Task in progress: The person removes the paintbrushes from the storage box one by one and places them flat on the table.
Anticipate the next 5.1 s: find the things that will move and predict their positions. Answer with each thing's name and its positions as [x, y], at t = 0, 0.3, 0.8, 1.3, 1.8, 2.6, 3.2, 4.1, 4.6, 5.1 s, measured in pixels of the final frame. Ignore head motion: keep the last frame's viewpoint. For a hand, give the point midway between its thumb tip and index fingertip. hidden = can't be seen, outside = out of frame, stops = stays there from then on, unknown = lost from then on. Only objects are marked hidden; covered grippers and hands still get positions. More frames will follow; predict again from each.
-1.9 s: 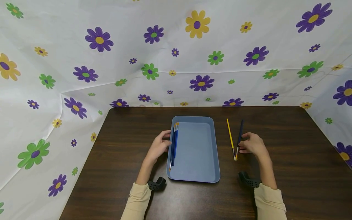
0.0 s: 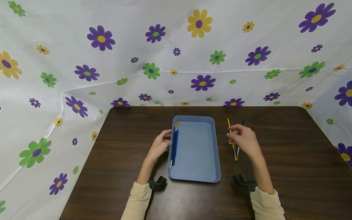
right hand: [231, 132] [226, 132] [215, 135] [205, 138] [192, 144] [184, 150] [179, 153] [176, 153] [173, 153] [173, 154]

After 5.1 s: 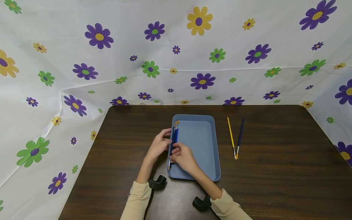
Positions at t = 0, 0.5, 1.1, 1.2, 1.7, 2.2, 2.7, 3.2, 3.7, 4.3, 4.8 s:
thin dark blue paintbrush with orange tip: [171, 148] [171, 148] [172, 148] [173, 148] [179, 141] [191, 134] [205, 125] [220, 122] [235, 121] [243, 125] [247, 129]
right hand: [173, 153] [174, 152] [174, 150] [175, 149] [181, 144] [193, 136] [206, 132] [221, 128] [235, 127] [243, 131] [248, 134]

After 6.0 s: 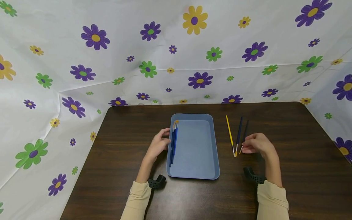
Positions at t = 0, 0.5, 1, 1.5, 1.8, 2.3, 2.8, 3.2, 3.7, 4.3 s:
right hand: [248, 143] [247, 144] [248, 144] [248, 144] [248, 143] [247, 142] [243, 137] [232, 128] [215, 129] [196, 137]

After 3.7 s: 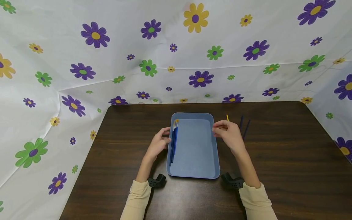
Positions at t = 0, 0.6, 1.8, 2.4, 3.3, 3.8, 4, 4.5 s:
right hand: [216, 128] [196, 137] [178, 148] stops

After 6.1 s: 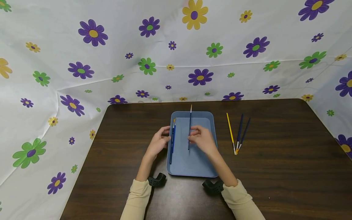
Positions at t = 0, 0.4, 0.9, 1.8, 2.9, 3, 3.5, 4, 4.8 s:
slim blue paintbrush with fine pale tip: [190, 127] [200, 123] [214, 121] [226, 125] [223, 131] [222, 130] [218, 127] stops
right hand: [192, 134] [202, 129] [217, 125] [228, 131] [225, 136] [225, 136] [226, 135] [226, 132] [226, 128]

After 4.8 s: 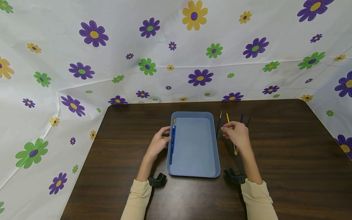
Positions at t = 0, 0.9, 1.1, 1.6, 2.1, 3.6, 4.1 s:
right hand: [226, 128] [216, 128] [212, 130] [203, 134] [194, 136] [174, 145] [174, 145]

